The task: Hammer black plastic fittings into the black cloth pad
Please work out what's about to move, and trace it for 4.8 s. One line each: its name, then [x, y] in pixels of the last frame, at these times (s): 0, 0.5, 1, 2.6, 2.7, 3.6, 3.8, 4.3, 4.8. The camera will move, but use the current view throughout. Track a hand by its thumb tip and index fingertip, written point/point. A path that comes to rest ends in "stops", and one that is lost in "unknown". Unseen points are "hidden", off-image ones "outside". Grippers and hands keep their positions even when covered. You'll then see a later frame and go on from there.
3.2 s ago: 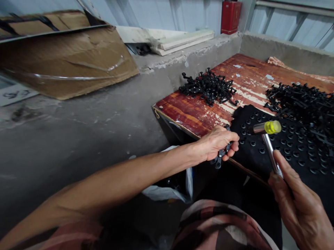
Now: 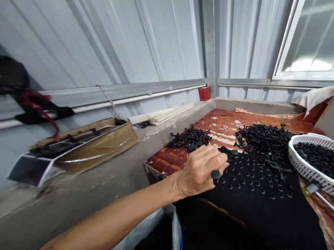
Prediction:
left hand: [225, 165]/[229, 165] [197, 123]/[192, 117] [271, 166]/[274, 163] [260, 147]/[271, 140] [260, 149]/[271, 142] [261, 153]/[272, 148] [264, 150]/[271, 146] [271, 153]/[272, 143] [266, 148]/[273, 145]

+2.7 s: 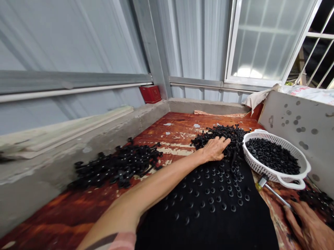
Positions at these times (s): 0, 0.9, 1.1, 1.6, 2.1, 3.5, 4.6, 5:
small mallet with yellow and black tips: hidden [285, 202] [281, 200] [282, 200] [282, 200] [294, 207] stops
black plastic scissor linkage: hidden hidden hidden hidden hidden outside [270, 200] [269, 200]
white plastic basket of black fittings: [275, 158] [275, 158] [275, 158] [275, 158] [275, 158] [275, 158] [273, 153] [271, 149]
left hand: [221, 154]/[229, 144] [221, 159]/[231, 150] [224, 154]/[230, 149] [230, 156]/[231, 144] [226, 151]/[232, 147] [285, 246]/[295, 249] [257, 195]/[265, 196] [259, 189]/[274, 192]

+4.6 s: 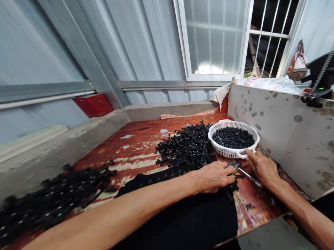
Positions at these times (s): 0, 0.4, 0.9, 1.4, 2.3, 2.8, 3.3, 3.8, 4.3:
small mallet with yellow and black tips: [254, 181] [254, 181] [259, 184] [259, 187] stops
black plastic scissor linkage: [233, 182] [233, 182] [225, 173] [225, 169] [208, 194] [216, 218] outside outside outside
left hand: [222, 181]/[229, 180] [223, 175]/[237, 173] [212, 167]/[224, 165] [221, 172]/[227, 170] [219, 198]/[218, 190] [227, 232]/[224, 212] outside outside outside
right hand: [247, 160]/[248, 153] [249, 161]/[250, 153] [240, 178]/[236, 170] [231, 174]/[228, 163] [230, 179]/[230, 169] [231, 213]/[230, 208] outside/[258, 245] outside outside

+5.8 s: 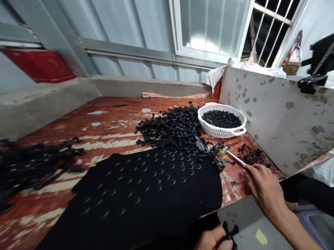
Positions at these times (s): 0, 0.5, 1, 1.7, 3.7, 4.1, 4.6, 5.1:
small mallet with yellow and black tips: [245, 165] [255, 167] [197, 222] [99, 248] [90, 242] [84, 240] [87, 240] [91, 240]
black plastic scissor linkage: hidden [235, 245] outside outside outside outside outside outside
right hand: [248, 176]/[244, 169] [254, 177]/[252, 174] [196, 245]/[197, 232] outside/[136, 240] [148, 237]/[123, 213] [147, 243]/[125, 215] outside/[136, 218] [147, 245]/[136, 214]

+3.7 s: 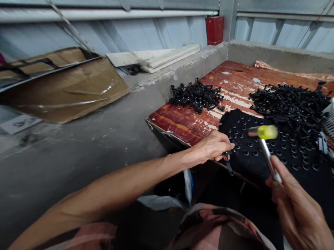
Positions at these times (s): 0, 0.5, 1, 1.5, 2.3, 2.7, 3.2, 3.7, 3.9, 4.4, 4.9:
small mallet with yellow and black tips: [271, 165] [263, 160] [258, 160] [259, 162] [266, 172] [276, 167] [277, 162] [289, 174] [289, 185] [288, 189] [286, 190]
black plastic scissor linkage: [228, 157] [229, 156] [227, 157] [227, 159] [249, 190] [249, 183] [254, 180] [239, 157] [241, 157] [242, 155] [243, 154]
left hand: [232, 146]/[227, 153] [232, 146]/[227, 154] [231, 147]/[225, 155] [231, 147]/[225, 154] [244, 194]/[237, 198] [245, 174]/[247, 166] [254, 177]/[243, 184] [241, 152]/[229, 156] [242, 151]/[232, 155] [242, 148]/[232, 153] [241, 147]/[231, 152]
right hand: [273, 186]/[272, 159] [271, 189]/[268, 160] [269, 193]/[266, 166] [269, 190]/[267, 164] [257, 182]/[256, 184] [259, 172]/[262, 176] [260, 166]/[262, 171] [274, 181]/[270, 181] [278, 193]/[271, 190] [278, 199]/[271, 192] [278, 201]/[270, 194]

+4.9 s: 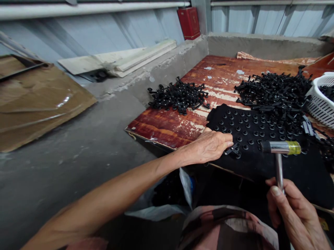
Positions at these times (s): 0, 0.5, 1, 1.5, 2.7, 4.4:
small mallet with yellow and black tips: [279, 178] [278, 178] [278, 178] [276, 167] [274, 163] [261, 162]
right hand: [272, 191]/[265, 185] [272, 191]/[264, 185] [271, 191]/[264, 186] [276, 194]/[278, 164] [279, 189]/[276, 163] [279, 190]/[269, 161]

